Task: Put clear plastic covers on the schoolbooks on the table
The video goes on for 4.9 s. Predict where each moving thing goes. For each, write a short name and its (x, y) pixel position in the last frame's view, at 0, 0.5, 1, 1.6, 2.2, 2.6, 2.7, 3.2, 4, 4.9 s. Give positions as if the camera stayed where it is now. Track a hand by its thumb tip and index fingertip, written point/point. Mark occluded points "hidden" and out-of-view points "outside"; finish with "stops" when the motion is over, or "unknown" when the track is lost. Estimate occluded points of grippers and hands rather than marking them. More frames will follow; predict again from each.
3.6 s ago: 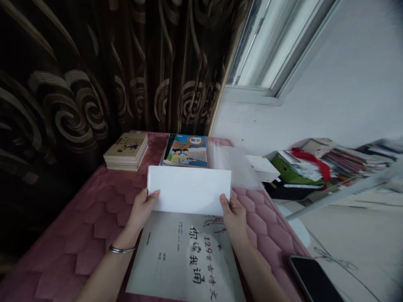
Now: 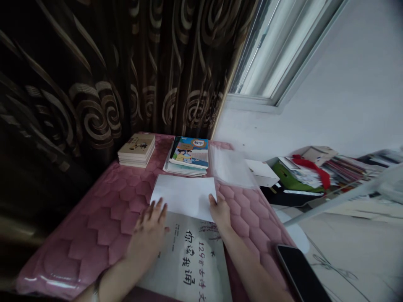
left hand: (160, 225)/(166, 207) (181, 209)/(180, 196) (186, 204)/(185, 189) (187, 202)/(184, 188) (187, 196)/(186, 184) (175, 186)/(173, 176) (172, 185)/(171, 176) (171, 185)/(170, 176) (161, 191)/(159, 182) (160, 200)/(159, 191)
right hand: (211, 196)/(211, 198) (211, 195)/(212, 198) (209, 196)/(213, 190) (194, 200)/(193, 192) (196, 203)/(204, 196) (196, 203)/(204, 196) (195, 201)/(203, 195) (179, 185)/(186, 179) (200, 188)/(208, 183) (168, 189)/(161, 186)

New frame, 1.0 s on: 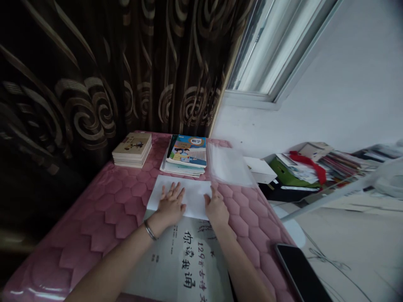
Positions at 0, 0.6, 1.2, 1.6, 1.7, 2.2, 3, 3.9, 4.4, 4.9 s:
left hand: (184, 205)/(183, 189) (185, 203)/(182, 189) (185, 196)/(184, 184) (172, 186)/(171, 177) (169, 186)/(168, 177) (169, 186)/(167, 176) (158, 192)/(156, 183) (157, 201)/(156, 192) stops
right hand: (208, 196)/(212, 190) (192, 200)/(191, 192) (194, 203)/(202, 196) (194, 203)/(202, 196) (193, 202)/(201, 195) (177, 185)/(184, 179) (198, 188)/(206, 183) (165, 190)/(158, 187) (163, 192)/(156, 189) unknown

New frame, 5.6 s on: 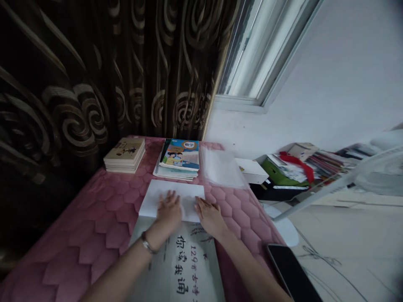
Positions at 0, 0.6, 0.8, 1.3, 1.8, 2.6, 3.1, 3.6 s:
green and cream schoolbook: (174, 237) (174, 237) (174, 237) (174, 237) (174, 237) (171, 238) (171, 228) (173, 227)
clear plastic book cover: (173, 200) (173, 200) (173, 200) (173, 200) (173, 200) (175, 195) (173, 208) (175, 210)
left hand: (175, 208)/(178, 198) (204, 211)/(201, 199) (204, 211)/(202, 200) (204, 210)/(202, 199) (187, 204)/(190, 200) (151, 176)/(146, 175) (148, 172)/(145, 169) (151, 174)/(144, 172)
right hand: (197, 205)/(195, 197) (213, 201)/(203, 195) (210, 192)/(203, 187) (211, 199)/(203, 195) (203, 200)/(202, 196) unknown

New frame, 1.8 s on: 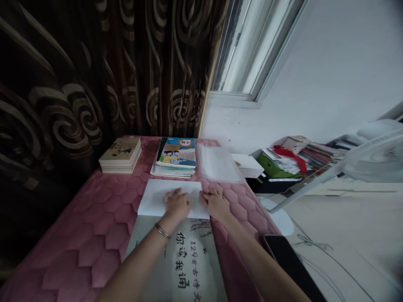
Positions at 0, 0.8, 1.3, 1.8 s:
green and cream schoolbook: (173, 237) (171, 236) (170, 226) (171, 225)
clear plastic book cover: (171, 198) (173, 193) (171, 206) (173, 209)
left hand: (185, 202)/(189, 198) (148, 176)/(143, 175) (145, 172)/(142, 170) (148, 174)/(141, 172)

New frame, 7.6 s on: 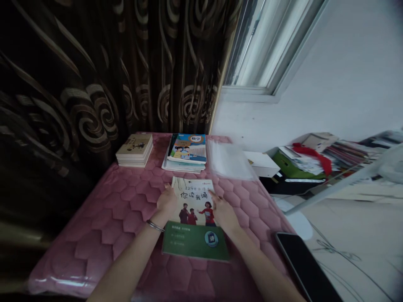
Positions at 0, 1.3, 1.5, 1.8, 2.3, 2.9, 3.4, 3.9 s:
green and cream schoolbook: (195, 216) (187, 215) (187, 215) (187, 215) (187, 215) (187, 215) (187, 215) (184, 214)
clear plastic book cover: (195, 216) (187, 215) (187, 215) (187, 215) (187, 215) (187, 215) (187, 215) (184, 214)
left hand: (169, 193)/(168, 186) (205, 206)/(203, 192) (194, 197)/(190, 184) (181, 190)/(177, 179) (198, 217)/(196, 200) (170, 233)/(168, 213) (170, 233)/(167, 214) unknown
right hand: (217, 203)/(209, 191) (210, 203)/(206, 195) (210, 203)/(206, 194) (207, 199)/(205, 191) (205, 188)/(205, 181) (205, 188)/(205, 180) (190, 240)/(193, 217) (198, 238)/(199, 216)

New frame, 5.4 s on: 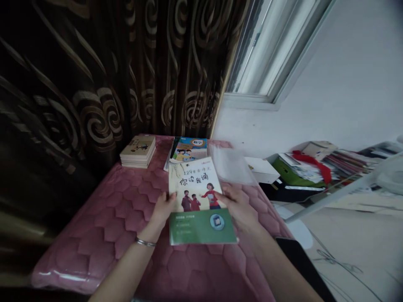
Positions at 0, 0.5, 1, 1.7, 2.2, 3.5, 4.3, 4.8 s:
green and cream schoolbook: (198, 202) (190, 197) (188, 214) stops
clear plastic book cover: (198, 202) (190, 197) (187, 214) (187, 215) (181, 189) (186, 176) stops
left hand: (174, 193)/(175, 193) (166, 173)/(169, 180) (169, 191)/(168, 182) (170, 197)/(175, 189) unknown
right hand: (214, 192)/(215, 192) (204, 218)/(195, 213) (190, 244)/(187, 239) (202, 245)/(188, 237) (200, 182)/(197, 188) (185, 198)/(183, 200) (182, 242)/(176, 233) (187, 216)/(184, 223)

